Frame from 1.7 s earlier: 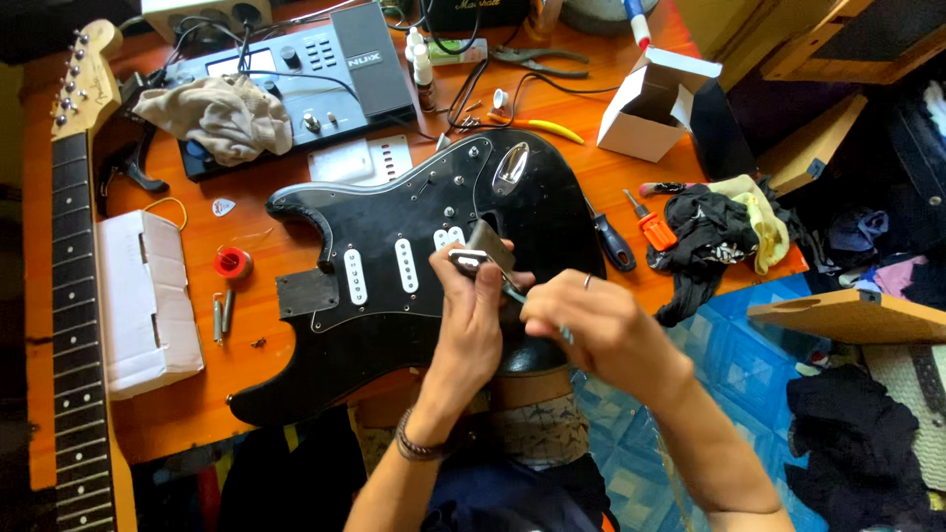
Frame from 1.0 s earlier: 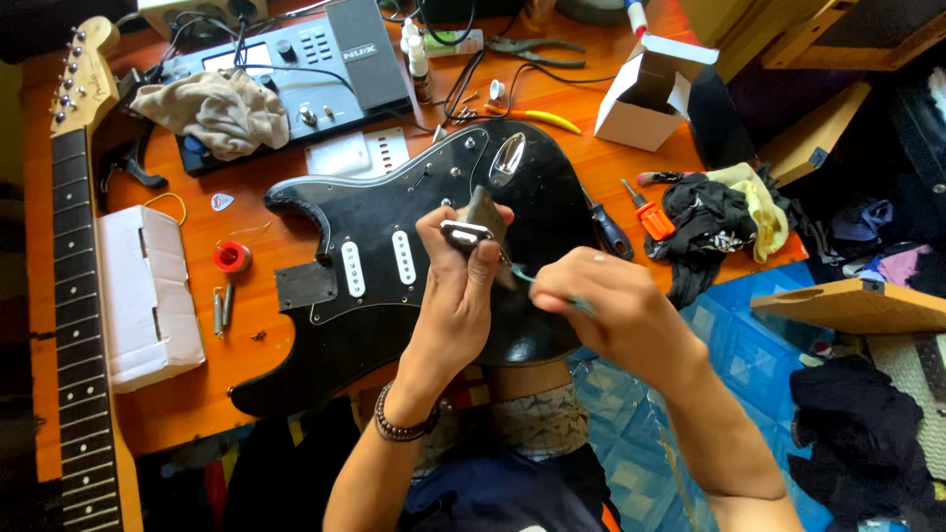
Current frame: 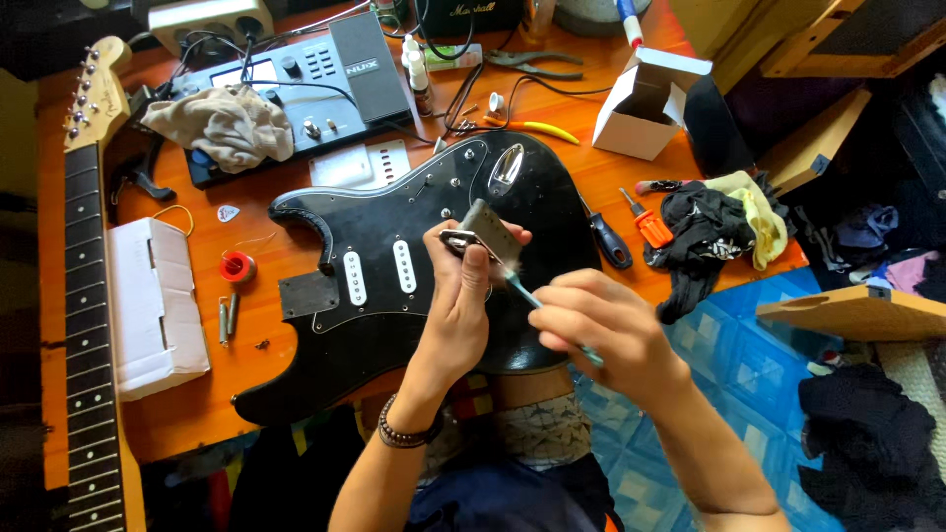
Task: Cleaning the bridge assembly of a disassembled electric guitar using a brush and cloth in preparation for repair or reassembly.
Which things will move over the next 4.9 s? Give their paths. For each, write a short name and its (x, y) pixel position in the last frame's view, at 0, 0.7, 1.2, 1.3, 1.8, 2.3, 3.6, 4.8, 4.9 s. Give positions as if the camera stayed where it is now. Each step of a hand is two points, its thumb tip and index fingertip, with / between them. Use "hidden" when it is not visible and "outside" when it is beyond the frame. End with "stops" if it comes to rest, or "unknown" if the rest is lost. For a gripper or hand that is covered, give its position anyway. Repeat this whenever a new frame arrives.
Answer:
metal guitar tremolo bridge: (483, 233) (493, 250) (495, 252) (494, 255) (486, 251) (488, 252) (489, 244) (494, 247) (496, 246)
small teal-handled brush: (550, 316) (539, 316) (546, 323) (544, 321) (545, 322) (536, 324) (535, 329) (562, 333) (570, 334)
left hand: (472, 249)/(478, 232) (482, 264)/(488, 252) (474, 270)/(489, 253) (463, 272)/(489, 258) (455, 269)/(481, 252) (460, 267)/(484, 252) (459, 238)/(484, 224) (505, 274)/(494, 234) (516, 280)/(498, 228)
right hand: (540, 340)/(526, 320) (530, 335)/(518, 321) (536, 344)/(520, 327) (545, 340)/(524, 329) (546, 335)/(525, 328) (542, 331)/(523, 330) (532, 350)/(521, 330) (556, 364)/(543, 336) (569, 362)/(553, 330)

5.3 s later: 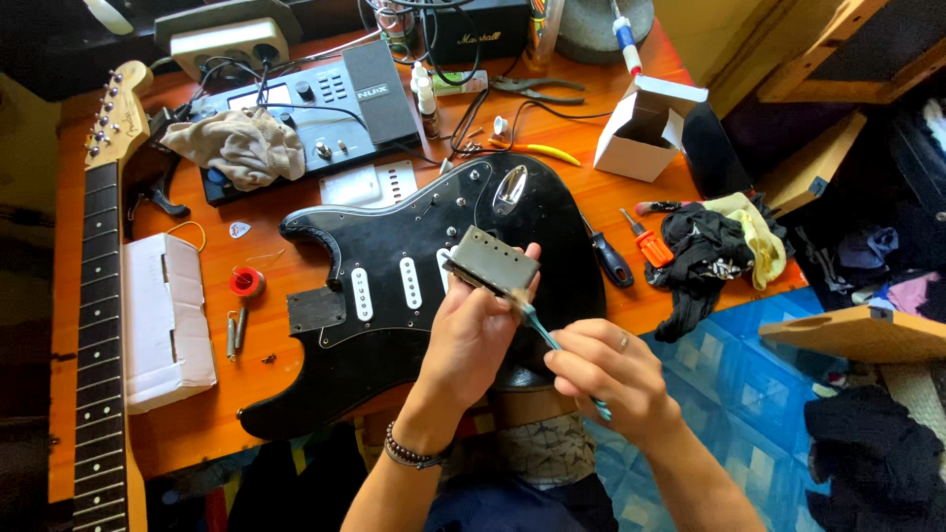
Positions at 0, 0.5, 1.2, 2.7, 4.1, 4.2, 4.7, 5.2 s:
metal guitar tremolo bridge: (492, 263) (500, 270) (504, 270) (491, 260) (508, 266) stops
small teal-handled brush: (559, 352) (567, 365) (562, 353) (557, 322) (590, 343) (591, 350) (562, 347) (572, 340)
left hand: (505, 304)/(494, 248) (509, 311)/(510, 258) (512, 315)/(505, 264) (512, 297)/(485, 266) (533, 302)/(499, 273) (532, 303)/(499, 271) (521, 304)/(503, 263) (530, 305)/(507, 270)
right hand: (563, 381)/(549, 358) (579, 419)/(565, 382) (573, 380)/(554, 355) (550, 329)/(537, 326) (597, 364)/(572, 342) (599, 375)/(575, 348) (560, 368)/(547, 344) (570, 354)/(553, 339)

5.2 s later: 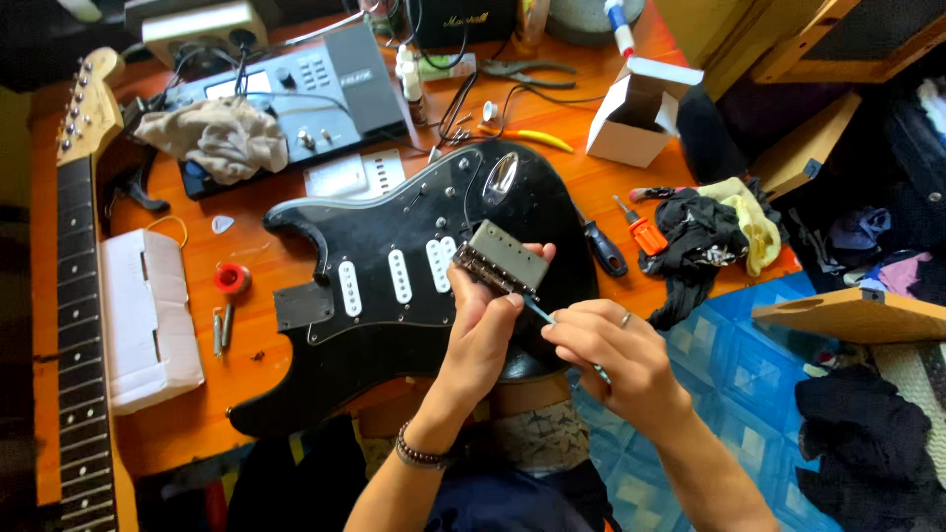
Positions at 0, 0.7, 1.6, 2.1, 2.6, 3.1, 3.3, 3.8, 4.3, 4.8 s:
metal guitar tremolo bridge: (501, 259) (489, 256) (492, 256) (498, 257) (502, 261) (508, 270) (515, 275) (517, 274) (522, 279) (505, 264)
small teal-handled brush: (563, 334) (555, 323) (550, 327) (555, 337) (577, 349) (562, 340) (564, 335) (574, 305) (585, 323) (570, 313)
left hand: (520, 297)/(497, 261) (508, 293)/(484, 257) (510, 296)/(485, 256) (513, 298)/(489, 255) (516, 291)/(497, 269) (517, 302)/(503, 262) (521, 301)/(511, 263) (533, 305)/(513, 258) (536, 307)/(520, 260) (519, 293)/(501, 251)
right hand: (560, 349)/(543, 332) (554, 334)/(538, 329) (543, 336)/(530, 331) (545, 344)/(533, 338) (589, 376)/(564, 351) (566, 361)/(551, 345) (561, 354)/(556, 344) (575, 310)/(557, 307) (595, 320)/(578, 327) (570, 312)/(557, 320)

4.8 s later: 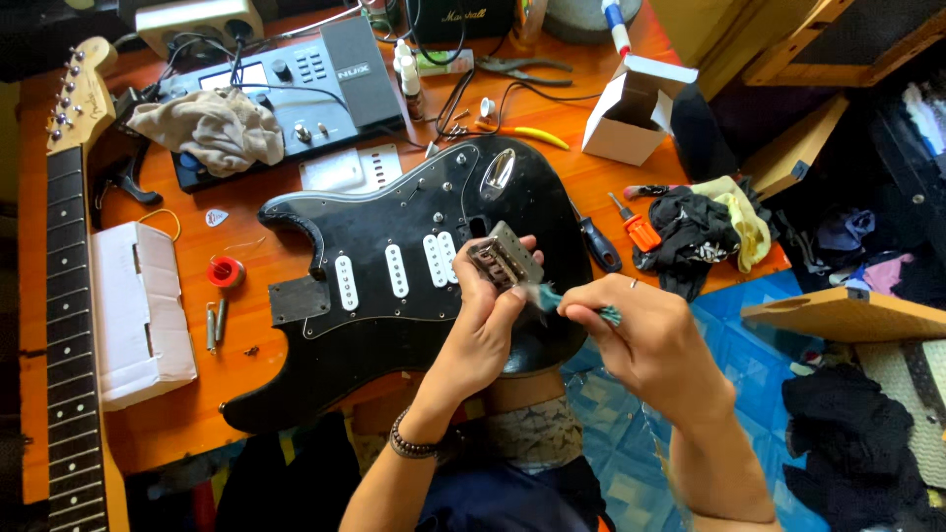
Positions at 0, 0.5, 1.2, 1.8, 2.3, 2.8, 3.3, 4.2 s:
metal guitar tremolo bridge: (504, 259) (507, 261) (513, 269) (518, 276) stops
small teal-handled brush: (571, 304) (577, 300) (563, 299) (568, 312) (553, 294) (557, 295) (567, 284) (589, 278)
left hand: (518, 287)/(500, 245) (516, 284)/(498, 244) (507, 279)/(508, 241) (520, 287)/(515, 249) (520, 292)/(513, 253) (527, 297)/(518, 255) (520, 309)/(515, 256) (513, 291)/(506, 236)
right hand: (571, 303)/(557, 311) (577, 299)/(560, 308) (566, 309)/(555, 309) (565, 317)/(562, 314) (548, 293)/(538, 303) (556, 286)/(545, 302) (571, 265)/(558, 290) (598, 259)/(573, 277)

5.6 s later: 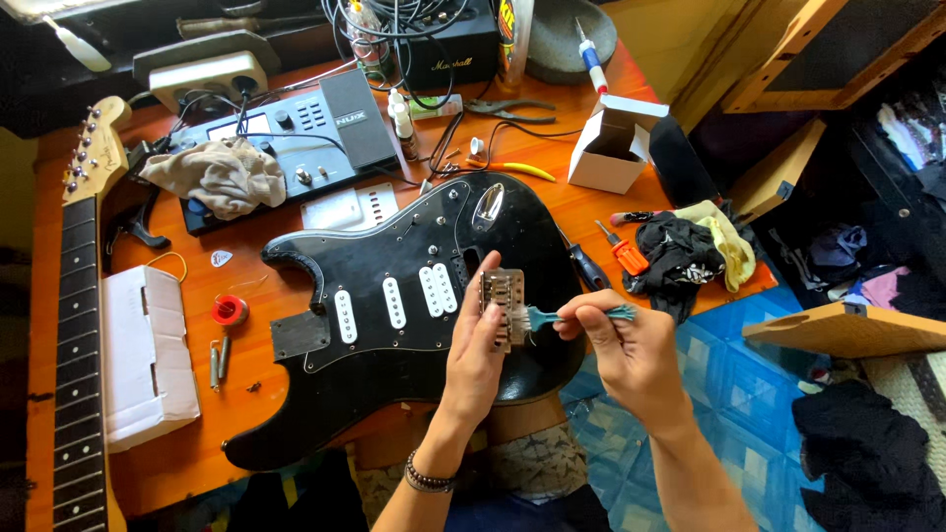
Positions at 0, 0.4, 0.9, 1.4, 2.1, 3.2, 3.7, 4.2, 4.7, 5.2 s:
metal guitar tremolo bridge: (503, 306) (500, 311) (505, 315) (503, 320) (512, 326) (511, 323) (511, 321) (497, 305) (489, 286) (474, 284)
small teal-handled brush: (569, 316) (583, 322) (568, 339) (547, 347) (558, 342) (559, 340) (551, 334) (537, 316) (538, 313) (562, 311)
left hand: (492, 307)/(492, 257) (507, 311)/(511, 285) (503, 316)/(518, 298) (500, 322)/(516, 298) (516, 326)/(522, 310) (512, 327)/(525, 303) (510, 326)/(526, 300) (496, 310)/(511, 283) (485, 300)/(492, 268) (470, 291)/(473, 256)
right hand: (580, 304)/(558, 318) (599, 319)/(579, 318) (576, 333)/(560, 334) (546, 338)/(537, 342) (563, 336)/(552, 336) (557, 338)/(551, 337) (550, 336)/(542, 333) (538, 308)/(525, 318) (530, 308)/(518, 318) (565, 309)/(543, 316)

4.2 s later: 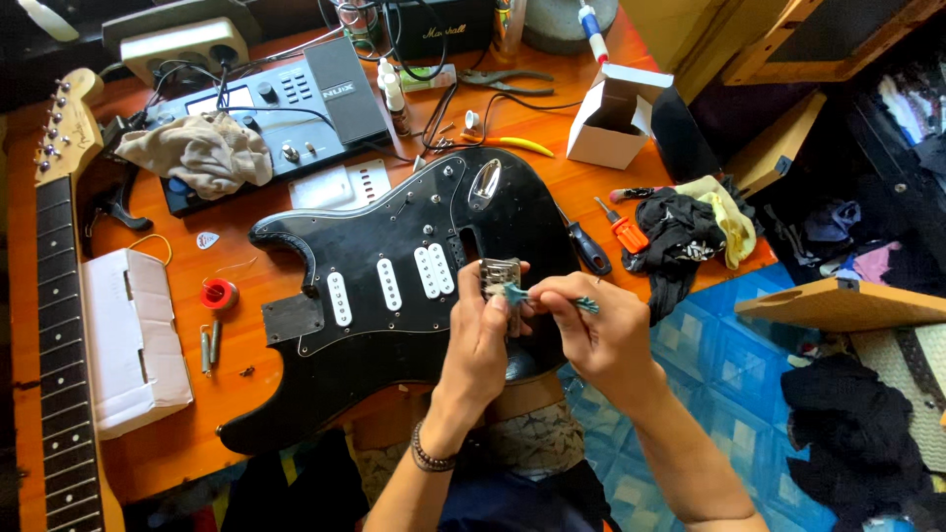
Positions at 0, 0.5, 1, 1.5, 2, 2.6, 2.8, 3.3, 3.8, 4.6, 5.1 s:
metal guitar tremolo bridge: (501, 287) (493, 268) (478, 265) (487, 267) (489, 270) (501, 277) (500, 277) (504, 280) (501, 283) (513, 288) (511, 288)
small teal-handled brush: (544, 299) (545, 296) (571, 294) (556, 305) (557, 309) (555, 316) (556, 315) (591, 306) (572, 323) (554, 312) (547, 328)
left hand: (500, 293)/(514, 264) (489, 282)/(495, 249) (473, 273)/(476, 236) (483, 276)/(490, 240) (485, 277)/(494, 238) (492, 292)/(500, 254) (494, 288)/(501, 249) (514, 289)/(511, 265) (496, 290)/(513, 278) (508, 300)/(522, 284) (503, 295)/(524, 286)
right hand: (546, 291)/(530, 301) (537, 291)/(524, 301) (575, 292)/(551, 299) (558, 307)/(540, 310) (558, 309)/(535, 310) (559, 318)/(538, 325) (561, 316)/(538, 325) (607, 311)/(583, 303) (578, 324)/(559, 319) (552, 309)/(535, 313) (553, 344)/(536, 327)

